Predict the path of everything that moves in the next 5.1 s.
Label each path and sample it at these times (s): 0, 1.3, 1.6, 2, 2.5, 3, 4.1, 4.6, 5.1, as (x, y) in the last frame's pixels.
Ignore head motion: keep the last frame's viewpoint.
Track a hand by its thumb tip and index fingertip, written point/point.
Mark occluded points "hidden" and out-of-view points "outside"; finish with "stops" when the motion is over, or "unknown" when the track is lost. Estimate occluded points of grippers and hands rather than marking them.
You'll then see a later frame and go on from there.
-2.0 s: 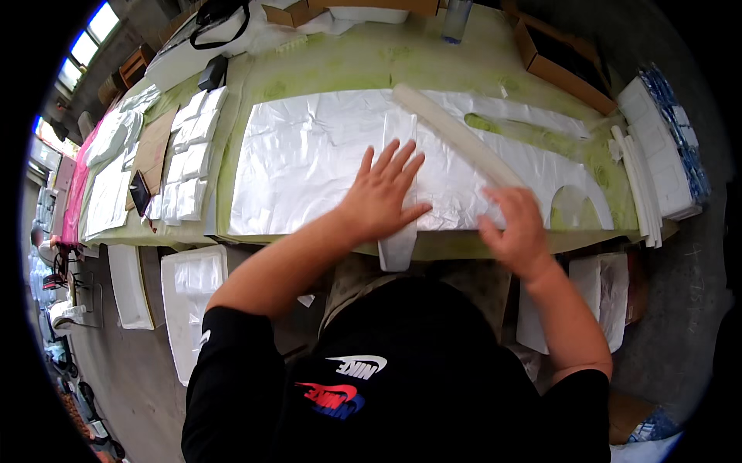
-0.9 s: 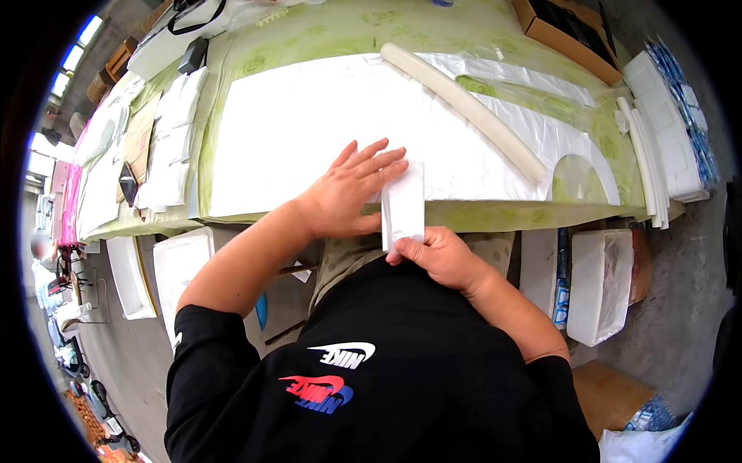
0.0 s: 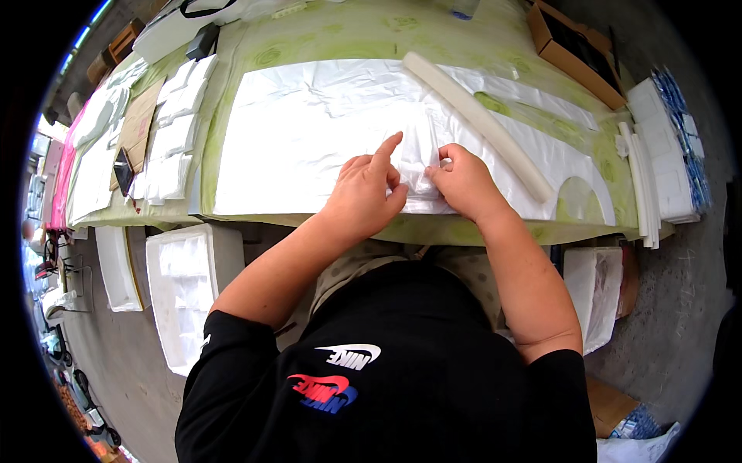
white plastic apron: (420, 162) (417, 204) (424, 201) (429, 178) (438, 171) (435, 165) (191, 184) (161, 141) hidden
left hand: (402, 192)/(400, 139) (385, 212)/(419, 192) (388, 210)/(419, 193) (408, 183)/(401, 180) (431, 191)/(441, 156) (410, 268)/(417, 248) (169, 188)/(170, 177) (162, 138)/(162, 127) (193, 118)/(198, 111)
right hand: (428, 168)/(433, 163) (426, 235)/(431, 207) (451, 223)/(441, 202) (444, 199)/(448, 195) (447, 186)/(451, 183) (447, 183)/(450, 157) (403, 230)/(401, 219) (407, 234)/(405, 228) (524, 189)/(530, 160)

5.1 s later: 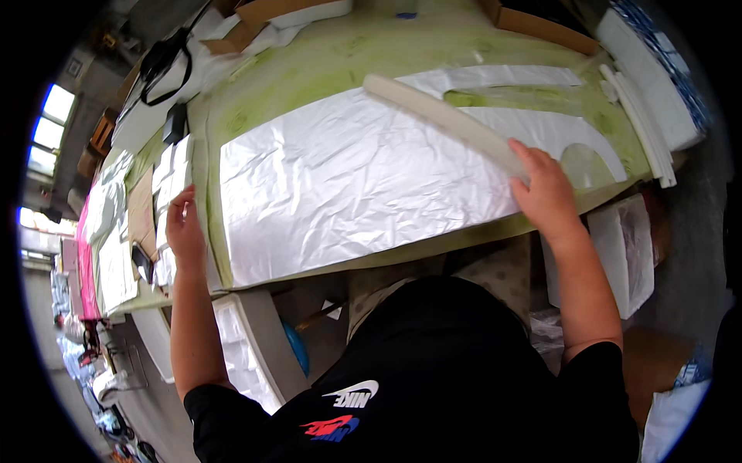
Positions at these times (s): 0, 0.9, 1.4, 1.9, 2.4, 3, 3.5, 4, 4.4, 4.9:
white foam tube: (454, 120) (468, 175) (468, 175) (468, 175) (468, 175) (468, 175) (468, 175) (452, 171) (393, 189) (374, 186)
white plastic apron: (388, 168) (386, 160) (383, 161) (390, 160) (404, 141) (413, 152) (406, 171) (409, 162) (402, 169) (384, 164)
left hand: (189, 203)/(192, 195) (530, 201)/(522, 181) (520, 178)/(514, 175) (515, 157)/(507, 154) (518, 114)/(485, 98) (333, 115)/(318, 97) (429, 178)/(434, 150) (441, 171)/(445, 130) (420, 185)/(419, 163) (388, 204)/(384, 172)
right hand: (522, 177)/(519, 145) (515, 247)/(514, 230) (535, 232)/(543, 213) (526, 206)/(528, 183) (504, 173)/(495, 129) (598, 154)/(610, 136) (537, 198)/(542, 175) (458, 247)/(452, 228) (469, 210)/(467, 182) (407, 138)/(409, 107)

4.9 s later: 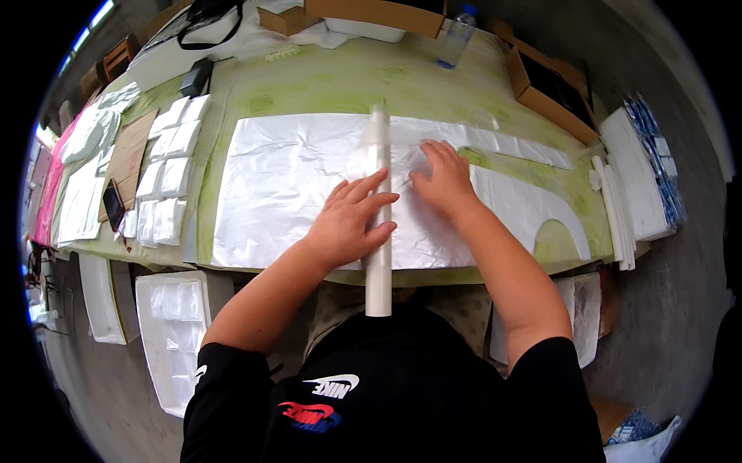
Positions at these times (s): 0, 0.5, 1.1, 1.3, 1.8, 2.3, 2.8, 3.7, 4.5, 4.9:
white foam tube: (379, 208) (356, 212) (278, 207) (239, 206) (208, 195) (376, 199) (388, 209) (470, 272) (474, 184) (474, 184)
white plastic apron: (377, 191) (350, 198) (279, 195) (241, 193) (214, 178) (376, 177) (384, 186) (361, 188) (380, 210) (383, 233)
left hand: (383, 228)/(389, 198) (371, 213)/(382, 202) (266, 210)/(265, 202) (276, 200)/(266, 158) (227, 185)/(205, 152) (394, 181)/(363, 137) (392, 168)/(379, 132) (370, 177)/(365, 147) (421, 274)/(401, 216) (417, 214)/(398, 167)
right hand: (413, 174)/(422, 147) (345, 252)/(339, 241) (325, 315)/(315, 308) (340, 318)/(330, 311) (352, 316)/(345, 309) (377, 282)/(385, 234) (403, 281)/(398, 236) (493, 351)/(492, 309) (438, 296)/(444, 269) (381, 293)/(385, 306)

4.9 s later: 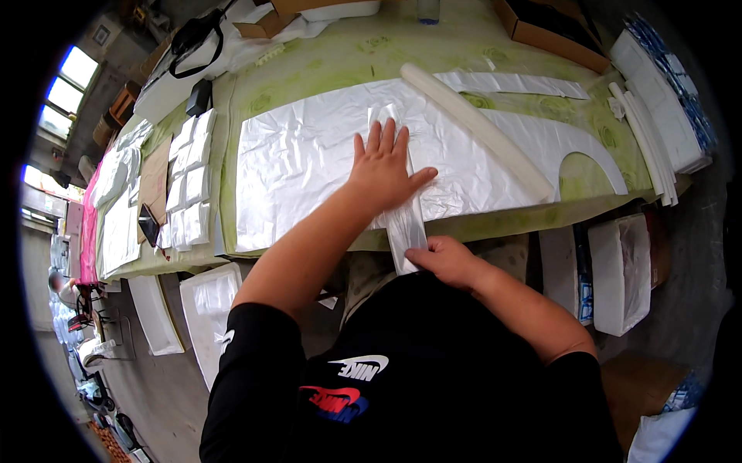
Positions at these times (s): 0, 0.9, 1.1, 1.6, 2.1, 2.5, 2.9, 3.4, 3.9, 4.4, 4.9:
white plastic apron: (398, 194) (411, 198) (408, 186) (402, 168) (411, 193) (414, 186) (407, 170) (404, 174) (392, 250) (205, 203) (193, 181)
left hand: (429, 169)/(402, 127) (393, 229)/(416, 191) (400, 223)/(415, 188) (401, 198)/(387, 145) (399, 233)/(406, 184) (388, 199)/(393, 189) (387, 184)/(381, 182) (413, 215)/(414, 179) (385, 238)/(395, 230) (195, 197)/(198, 192) (197, 180)/(195, 168)
right hand: (405, 255)/(413, 268) (448, 258)/(450, 237) (428, 216)/(423, 202) (414, 174)/(420, 179) (427, 229)/(429, 205) (430, 208)/(425, 189) (423, 180)/(434, 184) (422, 180)/(419, 152) (411, 236)/(404, 212) (429, 229)/(421, 216) (432, 233)/(426, 220)

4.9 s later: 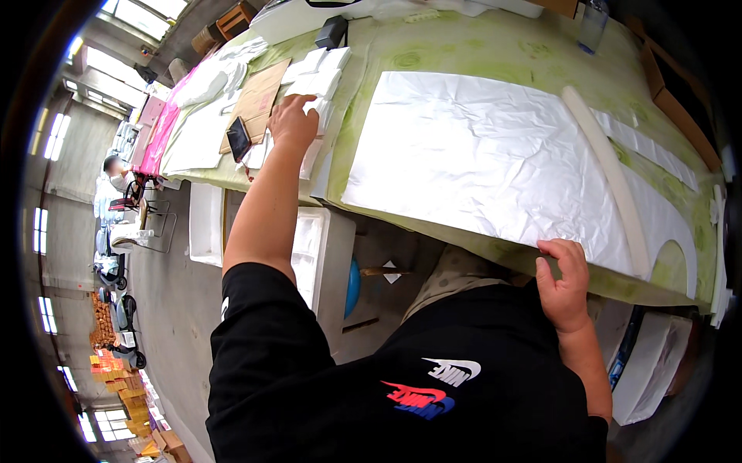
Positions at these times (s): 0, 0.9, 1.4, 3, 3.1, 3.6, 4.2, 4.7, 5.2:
white foam tube: (617, 177) (592, 206) (580, 212) (580, 212) (580, 212) (580, 212) (573, 208) (538, 196) (532, 193)
white plastic apron: (519, 160) (519, 160) (534, 171) (572, 177) (557, 174) (553, 179) (549, 180) (532, 175) (529, 169)
left hand: (310, 111)/(310, 99) (627, 270)/(640, 255) (628, 246)/(625, 237) (598, 111)/(584, 88) (524, 109)/(508, 82) (560, 203)/(573, 173) (575, 212)/(585, 192) (531, 212)/(545, 181) (539, 194)/(553, 183)
right hand: (542, 261)/(543, 247) (571, 283)/(592, 260) (604, 297)/(610, 283) (667, 221)/(685, 216) (667, 220)/(682, 213) (665, 235)/(674, 223) (594, 240)/(600, 220) (583, 161)/(595, 142) (516, 237)/(512, 220)

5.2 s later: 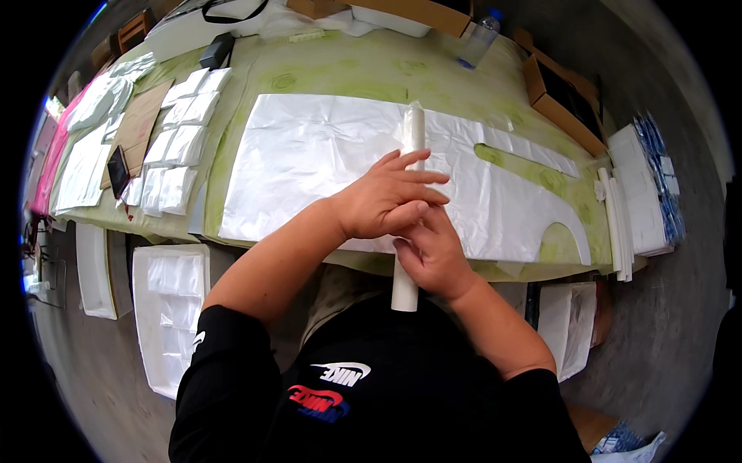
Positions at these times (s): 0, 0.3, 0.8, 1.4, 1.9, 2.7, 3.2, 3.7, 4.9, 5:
white foam tube: (409, 206) (384, 202) (270, 182) (276, 161) (427, 197) (472, 280) (466, 231) (521, 199) stops
white plastic apron: (403, 183) (383, 182) (273, 167) (279, 139) (413, 159) (384, 124) (397, 206) (392, 217) (434, 232) (430, 226)
left hand: (416, 206)/(430, 194) (384, 201)/(394, 187) (304, 182)/(296, 141) (289, 157)/(263, 114) (426, 154)/(390, 113) (385, 95)/(375, 86) (404, 227)/(403, 193) (432, 227)/(423, 177) (405, 253)/(432, 229) (407, 251)/(432, 232)
right hand: (398, 249)/(392, 234) (365, 274)/(362, 262) (375, 298)/(371, 291) (394, 291)/(393, 265) (424, 285)/(436, 239) (487, 362)/(481, 333) (482, 296)/(493, 266) (484, 259)/(493, 244) (455, 291)/(441, 288) (459, 284)/(462, 265)

